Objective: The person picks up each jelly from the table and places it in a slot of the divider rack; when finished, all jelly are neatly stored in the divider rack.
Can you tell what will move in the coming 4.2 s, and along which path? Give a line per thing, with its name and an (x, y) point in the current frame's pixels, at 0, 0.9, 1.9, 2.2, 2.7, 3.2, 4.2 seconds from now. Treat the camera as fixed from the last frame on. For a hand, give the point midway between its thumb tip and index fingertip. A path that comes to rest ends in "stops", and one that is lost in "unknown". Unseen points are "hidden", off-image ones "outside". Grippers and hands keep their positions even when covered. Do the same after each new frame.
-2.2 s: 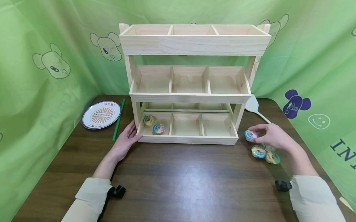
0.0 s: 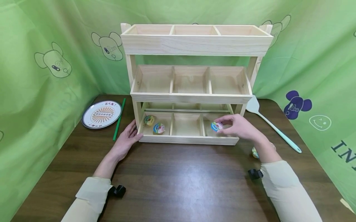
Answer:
pink jelly cup: (217, 126) (202, 121) (186, 121) (184, 121) (180, 122) stops
right hand: (220, 128) (204, 123) (188, 123) (186, 123) (182, 124) (179, 125) (181, 122)

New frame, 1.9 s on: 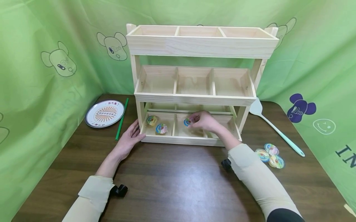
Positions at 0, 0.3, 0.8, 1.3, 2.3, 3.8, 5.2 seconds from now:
pink jelly cup: (189, 122) (187, 122) (183, 123) stops
right hand: (191, 124) (189, 124) (185, 125) (181, 125) (184, 123) (222, 125) (272, 139)

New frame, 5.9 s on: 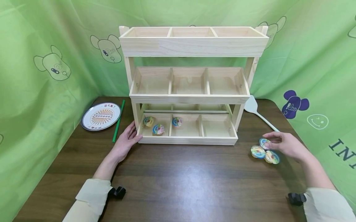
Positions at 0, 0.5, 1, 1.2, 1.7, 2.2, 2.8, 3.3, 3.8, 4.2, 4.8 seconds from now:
pink jelly cup: (266, 144) (265, 141) (265, 138) (266, 135) (258, 132) (245, 132) (230, 130) (219, 128) (210, 127) (204, 127) (196, 127)
right hand: (267, 142) (267, 140) (267, 139) (267, 135) (260, 133) (246, 133) (231, 131) (221, 129) (213, 128) (206, 128) (197, 129)

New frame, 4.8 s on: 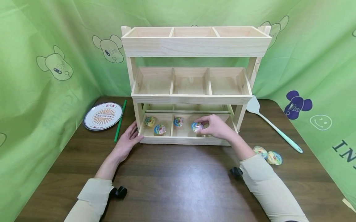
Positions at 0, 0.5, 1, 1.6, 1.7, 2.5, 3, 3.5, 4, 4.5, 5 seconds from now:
pink jelly cup: (197, 127) (193, 127) (190, 129) stops
right hand: (199, 129) (194, 129) (190, 131) (189, 130) (189, 130) (191, 127) (206, 123) (221, 128) (237, 134) (252, 140) (258, 148)

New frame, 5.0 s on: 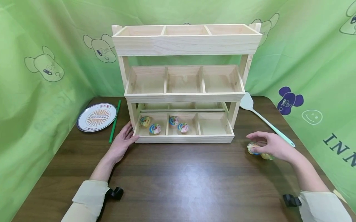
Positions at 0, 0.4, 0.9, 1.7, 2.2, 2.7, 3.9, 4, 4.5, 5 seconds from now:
yellow-green jelly cup: (254, 149) (254, 148) (251, 147) (248, 142) (245, 137) (239, 130) (222, 124) (221, 124) (214, 123) (210, 122)
right hand: (252, 144) (255, 149) (253, 148) (250, 143) (246, 137) (241, 131) (224, 125) (222, 125) (216, 123) (212, 123)

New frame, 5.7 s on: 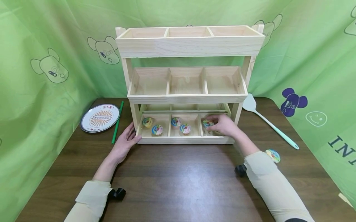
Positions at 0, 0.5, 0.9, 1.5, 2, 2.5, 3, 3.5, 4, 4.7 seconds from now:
right hand: (209, 125) (208, 124) (207, 122) (210, 122) (222, 123) (242, 131) (260, 141) (268, 146) (271, 154) (269, 156)

